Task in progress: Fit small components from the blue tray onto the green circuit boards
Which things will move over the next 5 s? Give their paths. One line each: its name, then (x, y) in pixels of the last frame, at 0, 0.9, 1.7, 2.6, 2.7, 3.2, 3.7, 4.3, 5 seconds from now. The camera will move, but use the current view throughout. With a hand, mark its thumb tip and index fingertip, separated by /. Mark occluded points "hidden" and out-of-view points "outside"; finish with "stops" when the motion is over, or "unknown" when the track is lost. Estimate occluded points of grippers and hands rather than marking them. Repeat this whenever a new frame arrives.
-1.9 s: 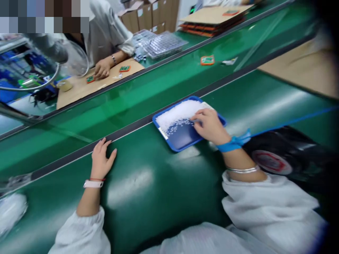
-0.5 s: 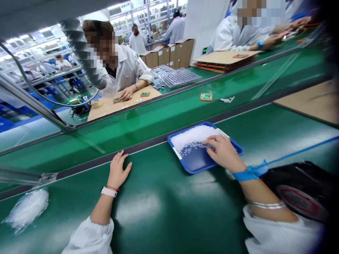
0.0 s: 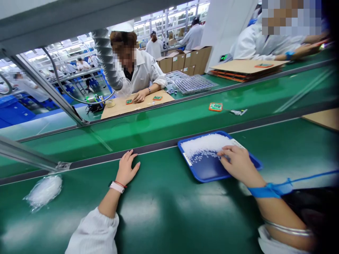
green circuit board with orange rim: (129, 102) (129, 102) (129, 102) (129, 102) (129, 102) (129, 102) (129, 102) (129, 102) (160, 154)
left hand: (139, 162)/(138, 155) (139, 163)/(137, 155) (139, 162)/(138, 155) (139, 163)/(139, 156) (139, 163)/(139, 156) (140, 164)/(139, 156) (140, 164)/(139, 156) (138, 171)/(136, 160) (166, 164)/(163, 147)

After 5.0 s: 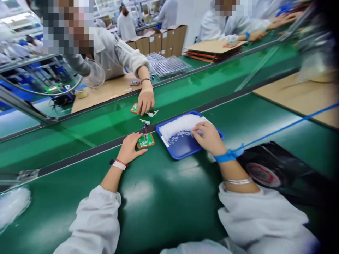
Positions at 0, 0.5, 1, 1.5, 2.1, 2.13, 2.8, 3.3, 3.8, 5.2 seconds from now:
green circuit board with orange rim: (145, 141) (147, 149) (142, 163) (147, 165) (144, 166) (144, 167) (144, 165) (142, 167) (137, 171) (112, 127)
left hand: (147, 150)/(143, 135) (150, 157)/(146, 141) (144, 171)/(141, 156) (144, 160)/(146, 160) (142, 159)/(143, 162) (142, 159)/(143, 162) (142, 160)/(143, 156) (143, 160)/(143, 156) (144, 160)/(146, 161) (122, 127)/(117, 119)
right hand: (195, 132)/(194, 133) (195, 135)/(195, 138) (188, 136)/(188, 140) (147, 158)/(148, 161) (146, 158)/(147, 162) (146, 158)/(147, 162) (198, 135)/(199, 139) (192, 136)/(192, 140) (146, 159)/(147, 162) (166, 138)/(167, 142)

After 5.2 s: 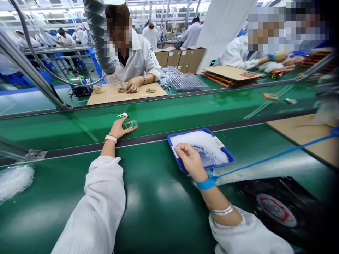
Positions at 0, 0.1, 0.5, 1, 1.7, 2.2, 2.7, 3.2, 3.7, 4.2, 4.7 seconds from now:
left hand: (133, 128)/(129, 119) (125, 123)/(121, 118) (132, 150)/(128, 156) (131, 161)/(127, 168) (132, 161)/(128, 168) (132, 161)/(128, 168) (132, 161)/(129, 168) (132, 161)/(129, 168) (133, 161)/(129, 168) (133, 161)/(129, 168) (130, 158)/(129, 156)
right hand: (178, 148)/(178, 152) (185, 146)/(184, 149) (214, 147)/(208, 145) (211, 151)/(203, 152) (210, 151)/(202, 152) (211, 150)/(203, 148) (208, 150)/(201, 149) (207, 151)/(198, 148) (207, 151)/(199, 149) (206, 151)/(197, 148) (208, 150)/(201, 147)

